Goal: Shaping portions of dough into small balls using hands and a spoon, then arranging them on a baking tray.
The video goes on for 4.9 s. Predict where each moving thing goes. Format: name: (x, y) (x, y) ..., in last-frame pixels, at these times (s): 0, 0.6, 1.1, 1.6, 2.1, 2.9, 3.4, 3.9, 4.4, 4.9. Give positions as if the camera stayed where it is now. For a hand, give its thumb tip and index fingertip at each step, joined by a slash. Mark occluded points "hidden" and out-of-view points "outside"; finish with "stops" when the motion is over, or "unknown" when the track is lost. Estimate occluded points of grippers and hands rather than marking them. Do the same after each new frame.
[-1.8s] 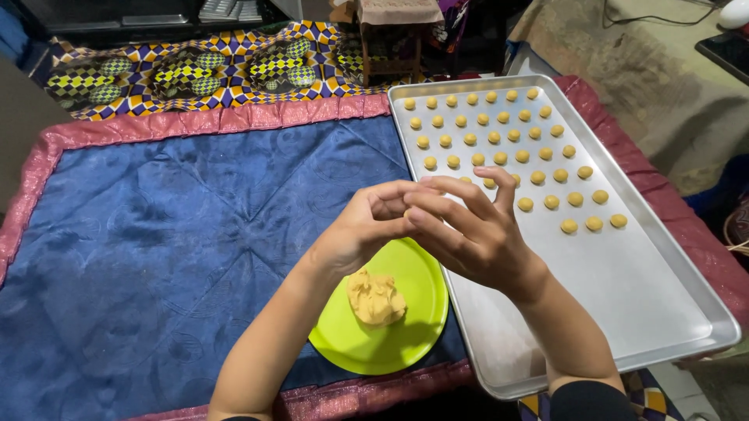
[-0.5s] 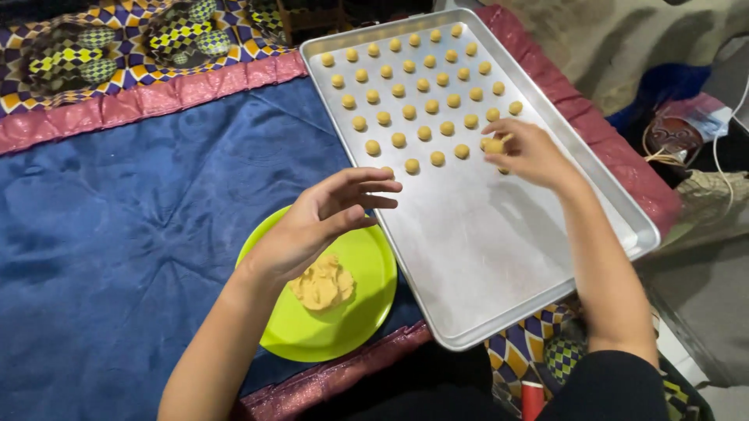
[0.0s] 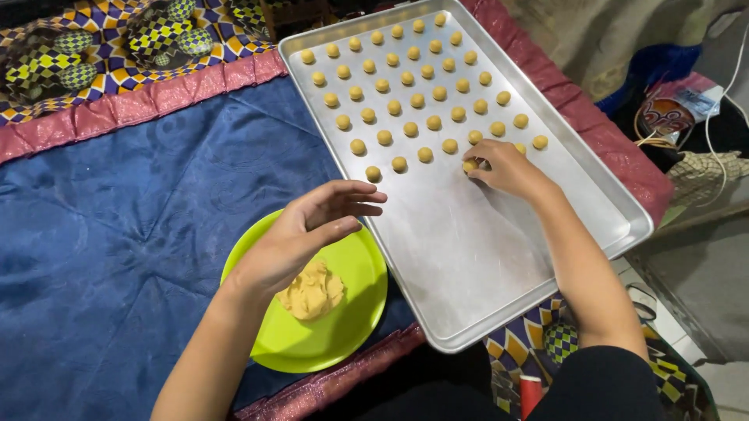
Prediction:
orange measuring spoon: hidden hidden hidden hidden hidden (250, 285) (240, 297) (230, 270) stops
left hand: (358, 221)/(373, 188) (348, 223)/(366, 187) (350, 222)/(368, 186) (351, 222)/(370, 187) (353, 220)/(371, 186) (279, 266)/(279, 247) (242, 302)/(227, 308) (233, 272)/(238, 281) (228, 263)/(240, 271) (233, 265)/(245, 273)
right hand: (469, 176)/(465, 158) (469, 177)/(462, 160) (517, 145)/(500, 131) (518, 157)/(498, 144) (538, 153)/(517, 141) (471, 163)/(464, 140) (307, 299)/(307, 266) (307, 294)/(310, 276) (307, 287)/(301, 278) (308, 288)/(301, 281)

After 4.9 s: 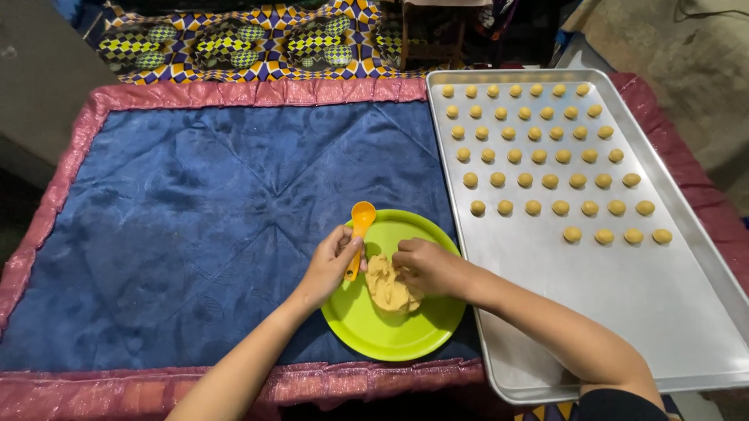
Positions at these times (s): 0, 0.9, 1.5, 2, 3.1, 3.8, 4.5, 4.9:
small portion of yellow dough: hidden hidden hidden (411, 227) hidden (428, 226) (432, 209) (436, 215)
right hand: (404, 279)/(401, 271) (411, 256)/(398, 255) (403, 256)/(395, 255) (412, 228)/(403, 219) (403, 282)/(391, 281) (432, 227)/(416, 224) (435, 228)/(416, 192) (439, 221)/(424, 203)

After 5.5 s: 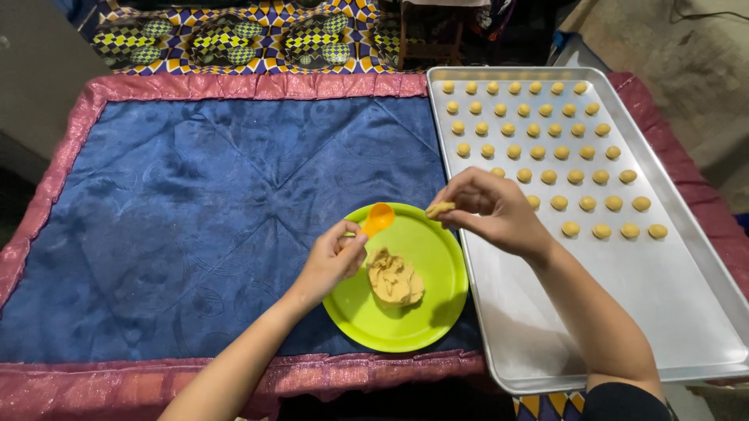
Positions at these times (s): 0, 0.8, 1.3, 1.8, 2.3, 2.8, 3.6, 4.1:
orange measuring spoon: (364, 232) (428, 206) (424, 208) (424, 212) (425, 210) (408, 184) (407, 186) (421, 201)
small portion of yellow dough: (440, 209) (454, 197) (452, 198) (451, 200) (450, 201) (433, 169) (432, 174) (445, 192)
left hand: (362, 235)/(363, 236) (422, 215)/(420, 216) (420, 211)/(418, 214) (422, 215)/(417, 217) (419, 215)/(416, 218) (401, 189)/(402, 193) (400, 191)/(401, 195) (416, 206)/(415, 210)
right hand: (445, 215)/(444, 196) (456, 196)/(462, 176) (462, 191)/(439, 179) (445, 203)/(432, 198) (467, 177)/(433, 188) (442, 196)/(419, 192) (416, 238)/(413, 230) (457, 188)/(460, 182)

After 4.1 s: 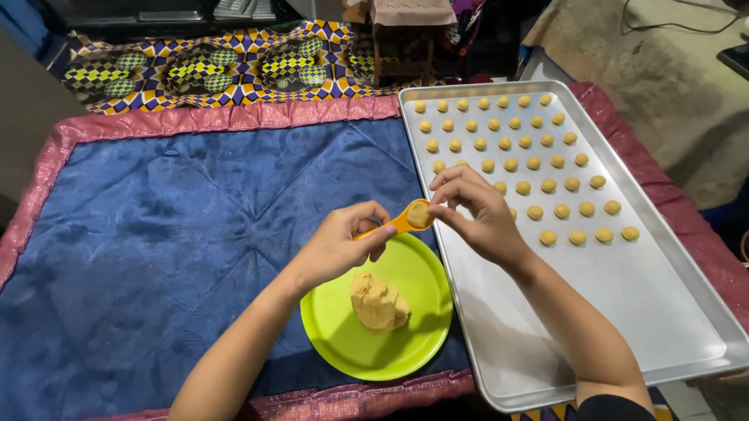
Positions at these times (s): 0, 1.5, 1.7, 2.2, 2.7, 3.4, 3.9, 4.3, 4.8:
orange measuring spoon: (396, 225) (388, 214) (395, 222) (398, 233) (388, 239) (352, 258) stops
small portion of yellow dough: (418, 214) (410, 203) (417, 212) (423, 217) (416, 219) (407, 222) (376, 233) hidden hidden
left hand: (390, 230)/(390, 234) (380, 218)/(381, 222) (387, 228)/(386, 231) (395, 237)/(390, 239) (383, 250)/(380, 246) (371, 238)/(362, 224) (344, 198)/(375, 118) (385, 172)/(393, 152) (375, 179)/(417, 161)
right hand: (429, 210)/(432, 204) (435, 207)/(426, 172) (418, 224)/(409, 188) (414, 224)/(410, 205) (400, 224)/(397, 213) (411, 234)/(389, 209) (379, 234)/(376, 223) (409, 242)/(430, 178) (392, 330)/(338, 254)

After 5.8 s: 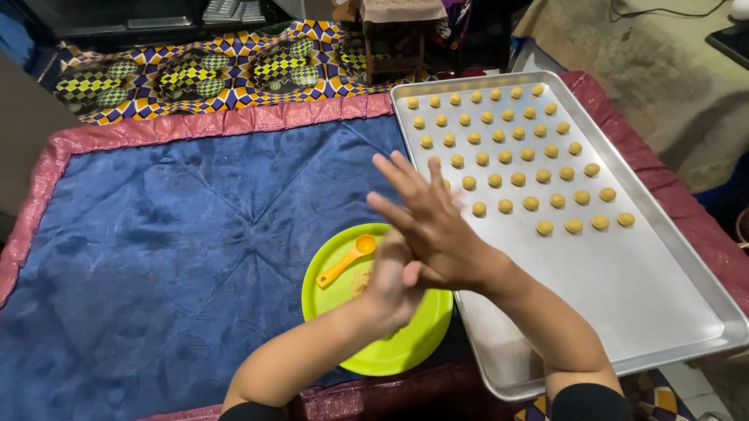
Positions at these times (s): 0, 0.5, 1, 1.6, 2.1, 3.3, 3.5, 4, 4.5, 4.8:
left hand: (415, 221)/(444, 192) (394, 207)/(423, 175) (379, 217)/(426, 171) (381, 278)/(407, 199) (429, 256)/(428, 160) (414, 263)/(448, 222) (427, 286)/(445, 222) (441, 292)/(448, 227) (399, 300)/(402, 208) (393, 220)/(438, 206)
right hand: (396, 280)/(366, 211) (381, 277)/(344, 231) (392, 314)/(336, 239) (388, 291)/(346, 216) (382, 287)/(342, 215) (384, 345)/(328, 275) (392, 335)/(343, 262) (385, 312)/(345, 244) (384, 311)/(345, 243) (378, 351)/(321, 280)

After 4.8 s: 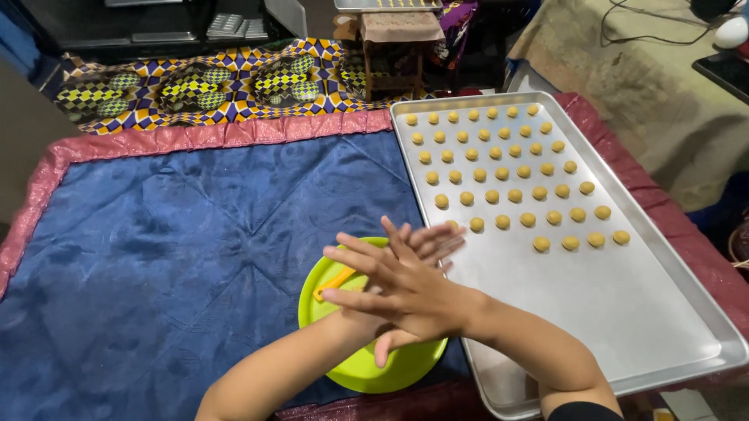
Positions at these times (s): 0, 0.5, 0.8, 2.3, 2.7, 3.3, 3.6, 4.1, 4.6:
left hand: (395, 234)/(439, 221) (384, 232)/(428, 213) (403, 293)/(413, 215) (385, 234)/(428, 211) (392, 332)/(443, 251) (434, 276)/(453, 237) (382, 248)/(425, 215) (372, 236)/(420, 209) (404, 315)/(408, 226)
right hand: (379, 365)/(323, 293) (378, 366)/(321, 295) (379, 337)/(337, 265) (371, 357)/(322, 291) (383, 345)/(333, 269) (380, 323)/(345, 254) (381, 342)/(332, 277) (383, 320)/(348, 245) (379, 349)/(332, 273)

